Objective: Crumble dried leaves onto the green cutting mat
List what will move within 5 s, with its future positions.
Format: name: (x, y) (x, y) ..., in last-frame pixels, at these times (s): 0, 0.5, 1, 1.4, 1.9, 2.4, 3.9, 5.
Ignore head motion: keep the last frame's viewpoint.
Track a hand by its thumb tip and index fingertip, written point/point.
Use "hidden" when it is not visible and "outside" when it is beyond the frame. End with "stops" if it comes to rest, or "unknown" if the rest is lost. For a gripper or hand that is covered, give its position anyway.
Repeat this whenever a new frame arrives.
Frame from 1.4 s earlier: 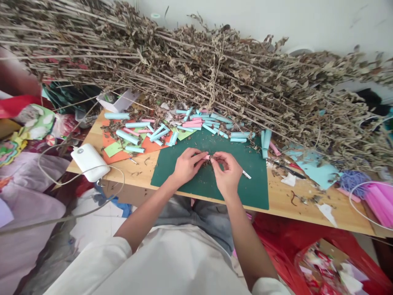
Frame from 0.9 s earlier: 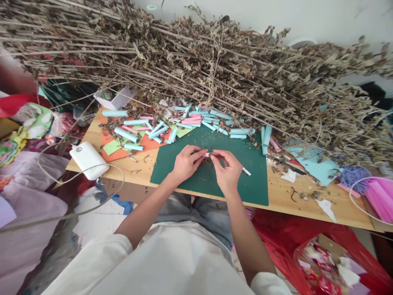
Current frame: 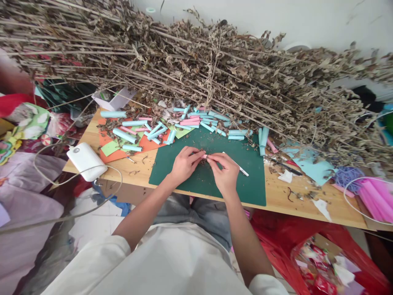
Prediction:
small pink paper roll with dried leaf bits: (205, 156) (204, 155) (196, 154) stops
left hand: (201, 158)/(206, 153) (202, 158)/(204, 154) (196, 156)/(197, 154) (195, 157)/(197, 154) (197, 156)/(197, 156) (196, 157)/(197, 157) stops
right hand: (210, 159)/(207, 158) (210, 156)/(207, 154) (199, 154)/(194, 153) (197, 153)/(195, 154) (201, 152)/(196, 155) (201, 156)/(194, 158) (198, 154)/(200, 151) (195, 154)/(194, 152)

